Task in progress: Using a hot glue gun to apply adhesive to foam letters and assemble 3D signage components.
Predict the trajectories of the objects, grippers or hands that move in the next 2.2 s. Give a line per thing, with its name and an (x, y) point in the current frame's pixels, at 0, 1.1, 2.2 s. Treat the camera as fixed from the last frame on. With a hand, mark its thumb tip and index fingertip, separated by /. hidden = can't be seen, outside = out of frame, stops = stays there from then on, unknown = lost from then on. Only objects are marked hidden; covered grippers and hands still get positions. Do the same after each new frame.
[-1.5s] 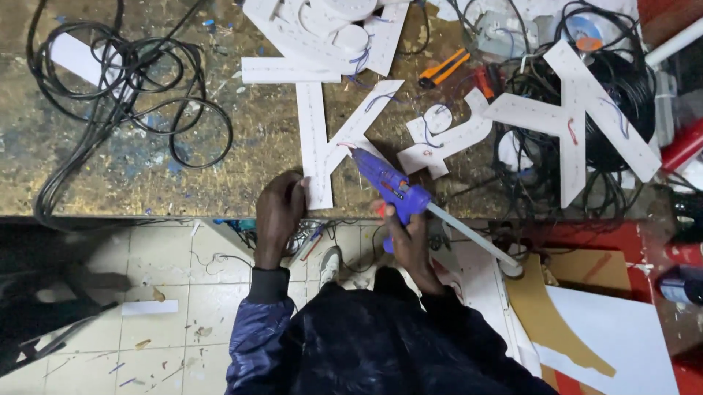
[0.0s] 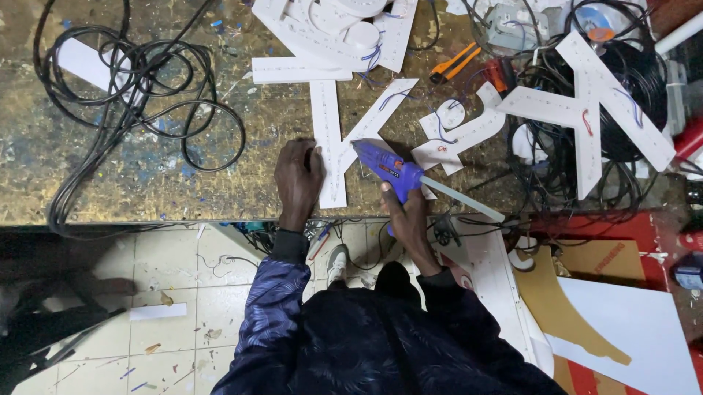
purple hot glue gun: (392, 172) (399, 174) (421, 182)
right hand: (386, 187)/(386, 188) (397, 189)/(397, 187) (416, 197)/(418, 200)

